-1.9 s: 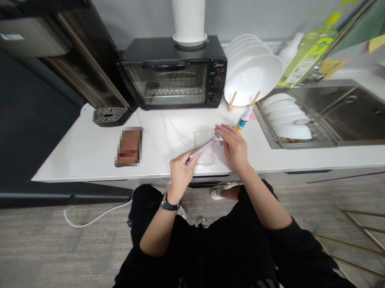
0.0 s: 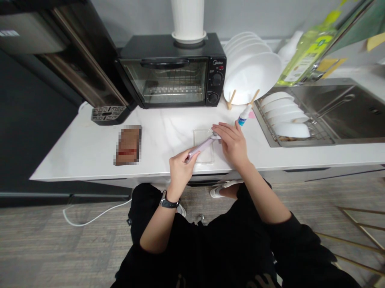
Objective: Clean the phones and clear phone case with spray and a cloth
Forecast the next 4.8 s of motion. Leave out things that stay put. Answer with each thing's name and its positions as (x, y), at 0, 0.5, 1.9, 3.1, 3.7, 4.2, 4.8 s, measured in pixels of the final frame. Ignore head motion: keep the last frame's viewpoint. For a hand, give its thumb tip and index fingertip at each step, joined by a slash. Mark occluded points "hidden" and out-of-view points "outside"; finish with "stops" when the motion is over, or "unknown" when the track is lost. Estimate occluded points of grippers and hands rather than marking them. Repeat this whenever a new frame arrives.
lilac smartphone: (203, 146) (208, 140) (203, 146) stops
small grey cleaning cloth: (215, 136) (186, 156) (215, 135) (215, 133) (196, 148) (216, 135) (218, 134)
left hand: (199, 152)/(197, 149) (192, 157)/(190, 165) (198, 152)/(198, 149) (198, 152)/(197, 149) (196, 154)/(195, 157) (198, 153)/(197, 151) (197, 152)/(197, 152)
right hand: (220, 137)/(209, 129) (197, 155)/(183, 150) (220, 137)/(208, 129) (222, 133)/(211, 126) (206, 146)/(193, 139) (220, 136)/(209, 129) (221, 136)/(210, 129)

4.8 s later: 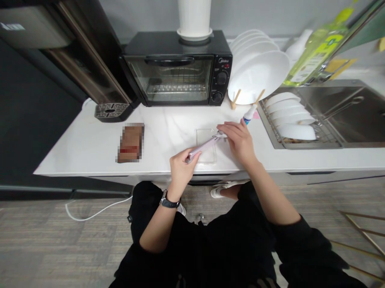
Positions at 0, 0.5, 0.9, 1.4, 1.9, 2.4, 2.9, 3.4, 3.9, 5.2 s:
lilac smartphone: (204, 147) (199, 141) (203, 139) (204, 140) (205, 138) (206, 136) (206, 136) (206, 136) (202, 141) (205, 137)
small grey cleaning cloth: (221, 134) (231, 133) (212, 132) (209, 138) (197, 146) (217, 130) (197, 144) (215, 128) (203, 142) (213, 132)
left hand: (199, 152)/(199, 152) (204, 143)/(203, 137) (206, 140)/(206, 142) (205, 141)/(206, 144) (198, 145)/(202, 144) (210, 137)/(207, 143) (199, 142)/(202, 145) (208, 136)/(206, 142) (202, 141)/(203, 147) (207, 138)/(204, 147)
right hand: (224, 136)/(213, 129) (240, 135)/(229, 124) (220, 131)/(204, 123) (215, 137)/(198, 130) (202, 143)/(185, 137) (222, 130)/(206, 121) (201, 141)/(185, 136) (219, 129)/(203, 122) (207, 139)/(192, 131) (215, 132)/(201, 125)

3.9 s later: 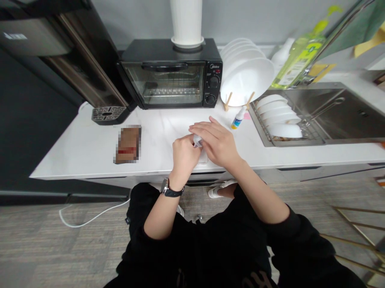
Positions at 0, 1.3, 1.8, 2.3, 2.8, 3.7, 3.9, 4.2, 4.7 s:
small grey cleaning cloth: (198, 141) (207, 131) (198, 138) (195, 138) (206, 130) (204, 130) (209, 128) (189, 144) (198, 137)
left hand: (197, 141)/(199, 146) (202, 137)/(199, 146) (197, 139)/(197, 147) (196, 139)/(197, 146) (201, 137)/(198, 146) (200, 137)/(198, 146) (204, 136)/(199, 145) (193, 140)/(196, 146) (197, 139)/(197, 147)
right hand: (201, 138)/(188, 131) (209, 131)/(195, 125) (201, 136)/(189, 129) (199, 136)/(186, 130) (207, 131)/(195, 124) (205, 130)/(193, 124) (212, 127)/(199, 121) (192, 141)/(178, 135) (201, 134)/(189, 126)

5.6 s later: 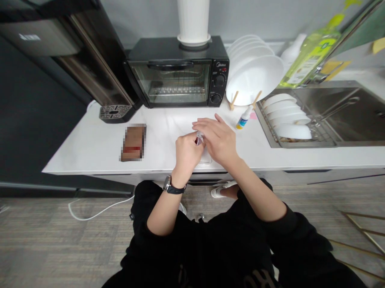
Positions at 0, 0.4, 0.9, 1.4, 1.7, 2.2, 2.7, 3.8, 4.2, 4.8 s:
lilac smartphone: (199, 139) (200, 139) (202, 134) (206, 132) (199, 141) (207, 135) (201, 142) (203, 140) (209, 134) (202, 138)
small grey cleaning cloth: (200, 138) (203, 135) (195, 142) (215, 126) (199, 139) (217, 127) (203, 140) (213, 138) (218, 137) (225, 139)
left hand: (200, 140)/(200, 147) (202, 139)/(202, 146) (197, 140)/(200, 146) (209, 135)/(201, 147) (199, 139)/(201, 146) (210, 137)/(206, 145) (202, 140)/(203, 148) (210, 141)/(208, 143) (201, 140)/(189, 126) (193, 135)/(204, 127)
right hand: (203, 132)/(190, 130) (206, 133)/(195, 128) (199, 137)/(187, 133) (218, 125)/(206, 121) (202, 138)/(190, 132) (221, 126)/(209, 125) (206, 138)/(194, 132) (214, 138)/(203, 132) (225, 137)/(213, 132) (228, 137)/(220, 130)

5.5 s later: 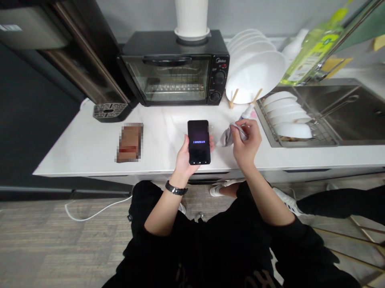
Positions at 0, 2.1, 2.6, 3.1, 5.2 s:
small grey cleaning cloth: (229, 135) (195, 121) (203, 139) (190, 148) (191, 146)
left hand: (187, 134)/(206, 132) (192, 135)/(203, 129) (187, 133)/(205, 130) (188, 134)/(207, 132) (196, 138)/(209, 133)
right hand: (233, 125)/(235, 126) (184, 147)/(191, 123) (191, 166)/(200, 140) (185, 173)/(187, 147) (181, 175)/(189, 147)

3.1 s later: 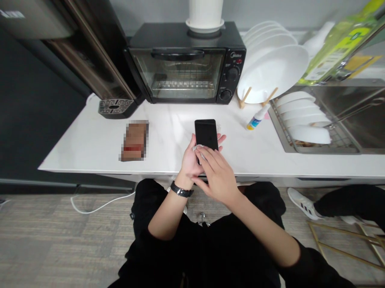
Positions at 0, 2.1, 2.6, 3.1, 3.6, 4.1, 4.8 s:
small grey cleaning cloth: (198, 150) (199, 148) (216, 127) (201, 153) (215, 129) (200, 153) (213, 124)
left hand: (196, 134)/(215, 133) (205, 140)/(218, 134) (198, 135)/(212, 131) (198, 135)/(217, 133) (198, 134)/(212, 131) (197, 137)/(215, 134) (199, 134)/(210, 127)
right hand: (191, 177)/(195, 149) (188, 179)/(197, 149) (202, 153)/(214, 127) (187, 186)/(198, 154) (200, 153)/(214, 130) (185, 186)/(197, 153) (197, 145)/(207, 124)

